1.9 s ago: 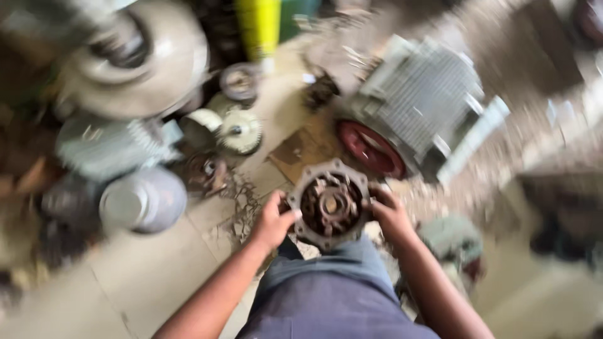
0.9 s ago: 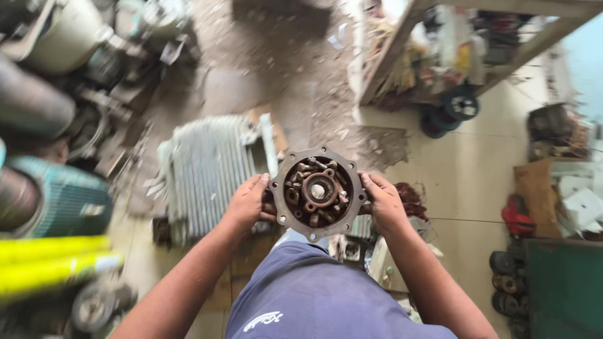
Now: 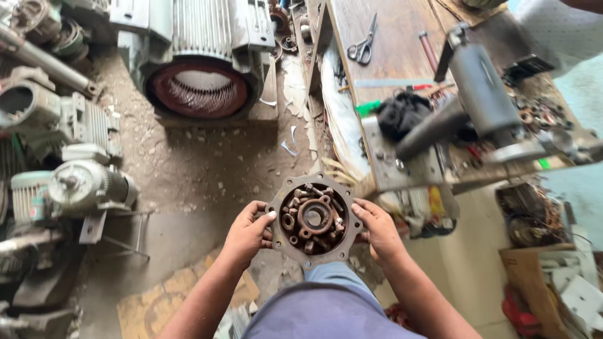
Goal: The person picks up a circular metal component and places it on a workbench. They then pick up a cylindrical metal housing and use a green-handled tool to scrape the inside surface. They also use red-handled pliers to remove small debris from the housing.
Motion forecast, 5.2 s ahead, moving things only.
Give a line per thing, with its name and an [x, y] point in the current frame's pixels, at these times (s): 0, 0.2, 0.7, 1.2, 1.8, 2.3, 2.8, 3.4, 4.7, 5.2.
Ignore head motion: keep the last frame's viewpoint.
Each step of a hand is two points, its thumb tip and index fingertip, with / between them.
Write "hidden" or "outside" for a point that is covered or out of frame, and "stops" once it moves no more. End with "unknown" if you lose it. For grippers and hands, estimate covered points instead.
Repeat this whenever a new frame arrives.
round metal flanged cover filled with bolts: [315, 218] [306, 164] [312, 86] [346, 43] [345, 32] [344, 7] outside outside outside outside
left hand: [272, 214]/[273, 211] [272, 163]/[270, 161] [285, 72]/[283, 73] [326, 28]/[326, 30] [329, 19]/[328, 20] outside outside outside outside outside
right hand: [357, 207]/[349, 201] [344, 157]/[341, 153] [348, 88]/[346, 89] [372, 52]/[372, 57] [362, 47]/[366, 45] [356, 29]/[366, 30] outside outside outside outside

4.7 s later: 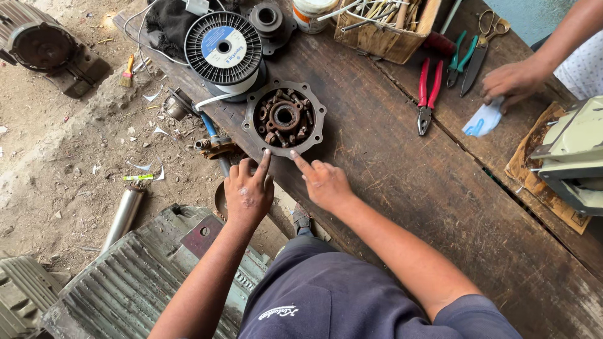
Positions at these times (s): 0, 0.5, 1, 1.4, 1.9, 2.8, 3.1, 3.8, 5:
left hand: [270, 180]/[266, 152] [271, 181]/[270, 150] [269, 182]/[271, 149] [260, 179]/[265, 148] [277, 180]/[268, 165] outside outside outside outside
right hand: [306, 177]/[294, 151] [323, 170]/[313, 140] [323, 169]/[315, 138] [325, 169]/[315, 138] [324, 179]/[316, 151] outside outside outside outside

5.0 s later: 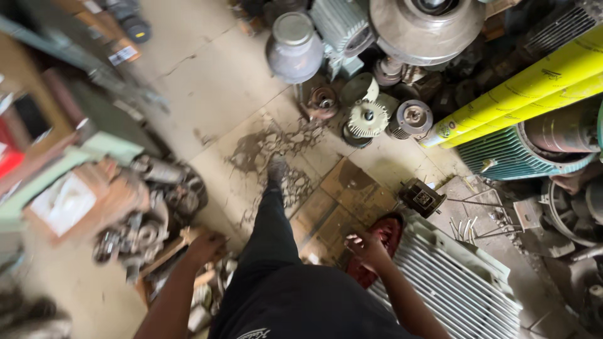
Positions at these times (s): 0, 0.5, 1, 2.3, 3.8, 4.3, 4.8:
rusty pump housing: [321, 102] [321, 102] [325, 105] [304, 139] outside outside outside
small oval metal gland flange: hidden [328, 102] [328, 102] [308, 135] outside outside outside
rusty disc impeller: hidden [326, 95] [326, 95] [309, 124] outside outside outside
left hand: [233, 234]/[232, 237] [282, 128]/[272, 134] [319, 99]/[307, 107] [286, 142]/[282, 145] outside outside outside
right hand: [343, 241]/[344, 234] [311, 144]/[316, 146] [328, 90]/[339, 96] [320, 124]/[328, 131] outside outside outside

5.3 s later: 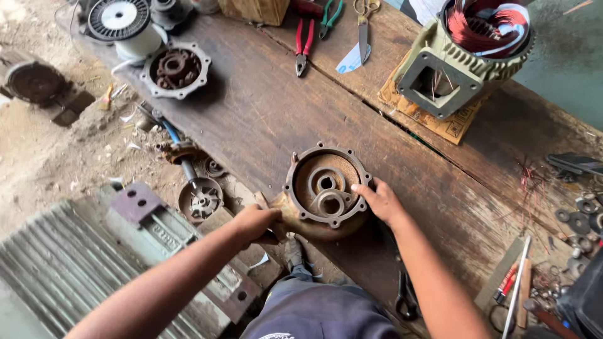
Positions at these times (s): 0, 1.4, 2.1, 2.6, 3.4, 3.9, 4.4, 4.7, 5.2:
rusty pump housing: [325, 193] [333, 173] [333, 173] [333, 173] [332, 180] [333, 188] stops
small oval metal gland flange: [331, 202] [286, 174] [229, 54] [219, 60] stops
rusty disc impeller: [325, 183] [325, 183] [325, 183] [336, 171] [345, 150] [246, 161] [233, 115] [187, 69] [181, 69]
left hand: [279, 215]/[283, 226] [282, 173]/[292, 168] [241, 58]/[233, 59] [308, 166]/[306, 139] [305, 181]/[295, 146] [244, 187]/[245, 180] [232, 150]/[226, 150] [241, 152]/[236, 155] [244, 155]/[239, 157]
right hand: [356, 187]/[357, 179] [289, 168]/[290, 150] [384, 232]/[387, 221] [334, 195]/[348, 157] [337, 169]/[361, 134] [241, 179]/[240, 140] [230, 129]/[233, 97] [182, 80]/[182, 47] [170, 78]/[177, 45]

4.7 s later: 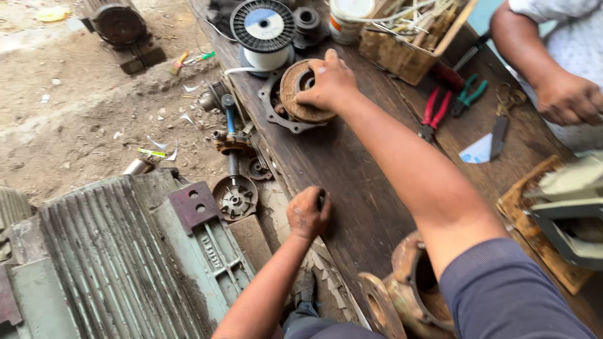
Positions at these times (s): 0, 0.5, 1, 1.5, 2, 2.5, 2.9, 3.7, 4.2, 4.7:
rusty pump housing: [421, 287] [421, 287] [421, 287] [433, 285] [424, 278] [381, 226] [373, 203] [380, 227] [375, 226] [403, 255]
left hand: [328, 195]/[322, 196] [331, 200]/[325, 200] [331, 198]/[323, 195] [391, 264]/[381, 232] [390, 271]/[384, 233] [346, 269]/[324, 224] [333, 214]/[340, 205] [333, 249]/[344, 217] [334, 247]/[317, 223] [355, 245]/[349, 200]
right hand: [299, 100]/[311, 65] [285, 93]/[304, 60] [340, 128]/[345, 92] [461, 295]/[490, 270] [453, 318]/[486, 298] outside outside outside outside outside

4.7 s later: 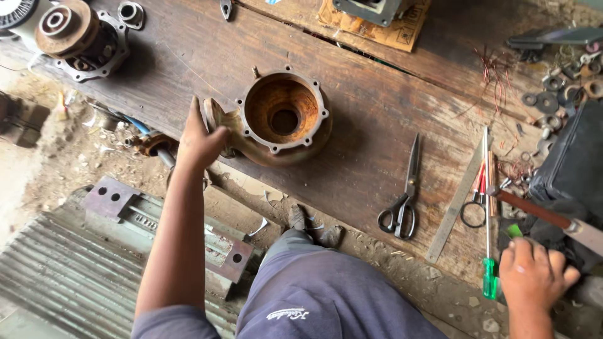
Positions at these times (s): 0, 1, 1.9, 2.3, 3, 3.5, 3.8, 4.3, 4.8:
rusty pump housing: [282, 116] [292, 115] stops
small green piece of sandpaper: [514, 232] [314, 146] [321, 144] [321, 145] [313, 157] [319, 149] [329, 139] [311, 153] [329, 134]
left hand: [225, 130]/[192, 97] [267, 98]/[258, 79] [265, 100]/[256, 84] [265, 100]/[255, 83] [264, 100]/[256, 84] [267, 101]/[256, 83] [266, 111]/[257, 82] stops
right hand: [518, 251]/[520, 254] [327, 152]/[316, 138] [325, 151]/[317, 145] [326, 151]/[315, 145] [326, 151]/[316, 144] [338, 145]/[327, 136] [334, 152]/[329, 153] [328, 149]/[323, 148] [334, 141]/[324, 135]

